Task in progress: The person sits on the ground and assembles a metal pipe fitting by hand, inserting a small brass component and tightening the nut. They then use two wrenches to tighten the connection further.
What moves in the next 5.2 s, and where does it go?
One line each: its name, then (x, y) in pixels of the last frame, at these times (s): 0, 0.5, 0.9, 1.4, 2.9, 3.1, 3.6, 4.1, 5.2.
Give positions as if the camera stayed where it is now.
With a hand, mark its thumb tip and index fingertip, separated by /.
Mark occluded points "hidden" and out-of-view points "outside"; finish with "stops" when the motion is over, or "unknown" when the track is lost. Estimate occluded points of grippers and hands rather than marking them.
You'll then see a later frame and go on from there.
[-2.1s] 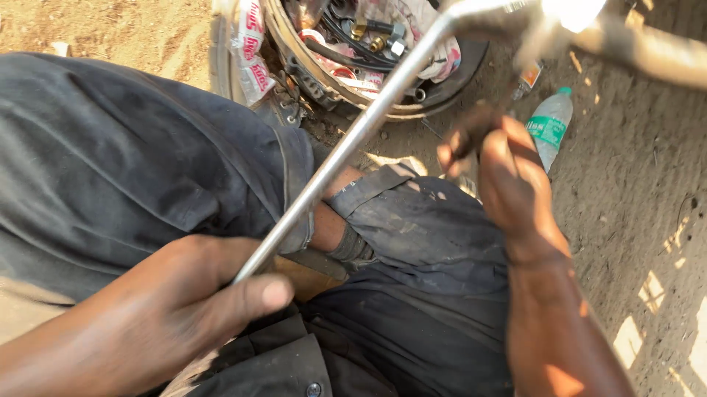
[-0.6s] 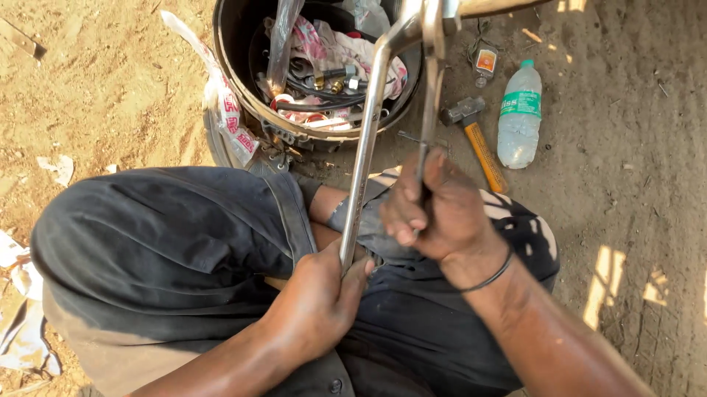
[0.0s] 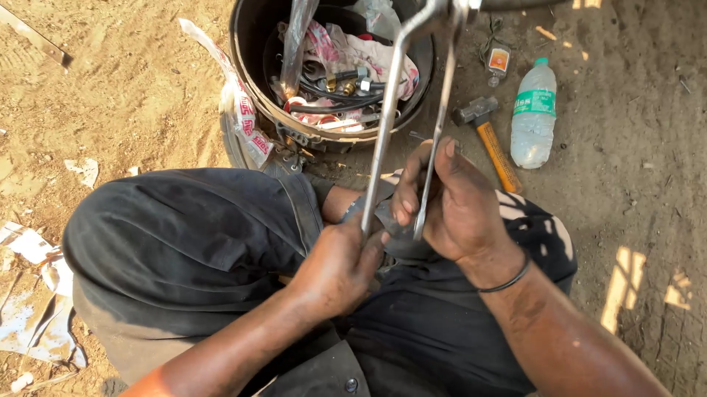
long chrome offset ring wrench: (384, 132) (355, 142) (349, 148) (368, 150) (385, 111) (377, 111) (367, 107) (389, 107) (424, 80)
open-ended steel spanner: (442, 110) (445, 95) (450, 69) (453, 78) (457, 90) (452, 60) (452, 22) (456, 50) (475, 99)
black hose with metal fitting: (503, 3) (511, 3) (518, 3) (527, 3) outside outside outside outside (606, 15)
left hand: (383, 239)/(373, 235) (363, 264)/(359, 274) (359, 289)/(358, 296) (372, 273)/(359, 281) (385, 217)/(372, 215) (379, 232)/(366, 236) (373, 240)/(358, 249) (386, 216)/(377, 210) (405, 145)/(399, 127)
right hand: (458, 145)/(418, 180) (452, 139)/(440, 169) (457, 97)/(444, 122) (453, 101)/(435, 134) (448, 116)/(424, 143) (452, 85)/(437, 106) (453, 41)/(430, 69) (452, 63)/(440, 80) (488, 102)/(448, 157)

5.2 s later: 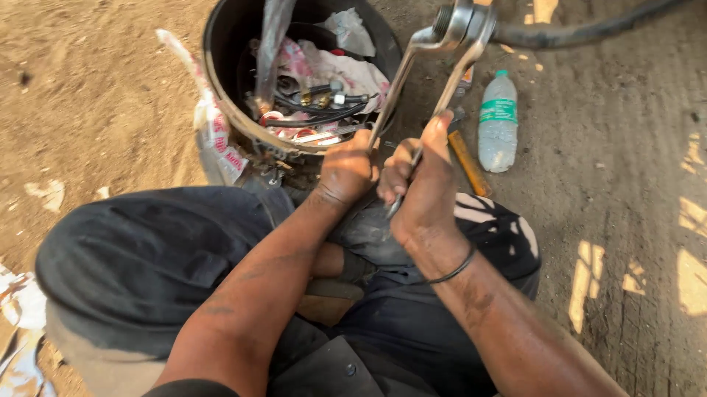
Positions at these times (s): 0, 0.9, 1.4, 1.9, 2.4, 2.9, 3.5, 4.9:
long chrome offset ring wrench: (393, 94) (374, 111) (388, 116) (386, 98) (381, 92) (420, 97) (411, 89) (381, 100)
open-ended steel spanner: (439, 112) (435, 65) (430, 66) (435, 48) (434, 58) (453, 84) (464, 91) (434, 41)
left hand: (379, 155)/(373, 139) (373, 198)/(359, 197) (390, 208)/(374, 210) (383, 199)/(367, 206) (368, 179)/(356, 178) (388, 177)/(385, 173) (386, 165)/(377, 161) (379, 205)/(362, 211)
right hand: (450, 115)/(417, 167) (446, 74)/(417, 115) (441, 74)/(410, 112) (451, 53)/(418, 92) (442, 65)/(416, 111) (470, 88)/(427, 124) (471, 93)/(447, 137) (428, 45)/(410, 66)

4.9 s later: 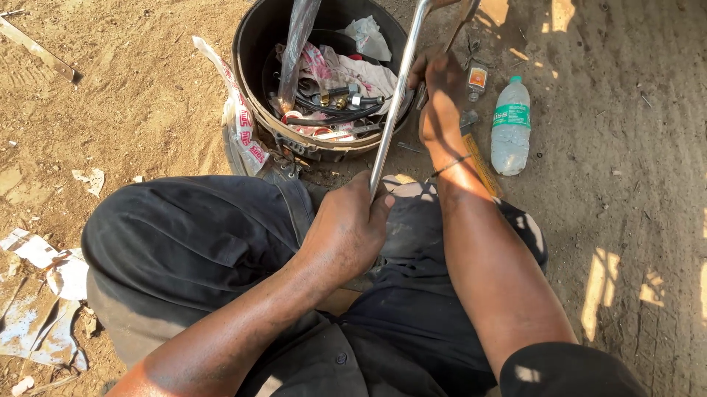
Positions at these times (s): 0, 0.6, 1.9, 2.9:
long chrome offset ring wrench: (397, 99) (389, 135) (416, 98) (377, 111)
open-ended steel spanner: (449, 46) (443, 63) (460, 105) (414, 148)
left hand: (391, 197)/(375, 203) (402, 222)/(383, 247) (396, 156)/(388, 147) (381, 164)/(376, 164)
right hand: (443, 49)/(425, 69) (441, 53)/(425, 82) (479, 106)/(445, 154) (395, 170)/(401, 198)

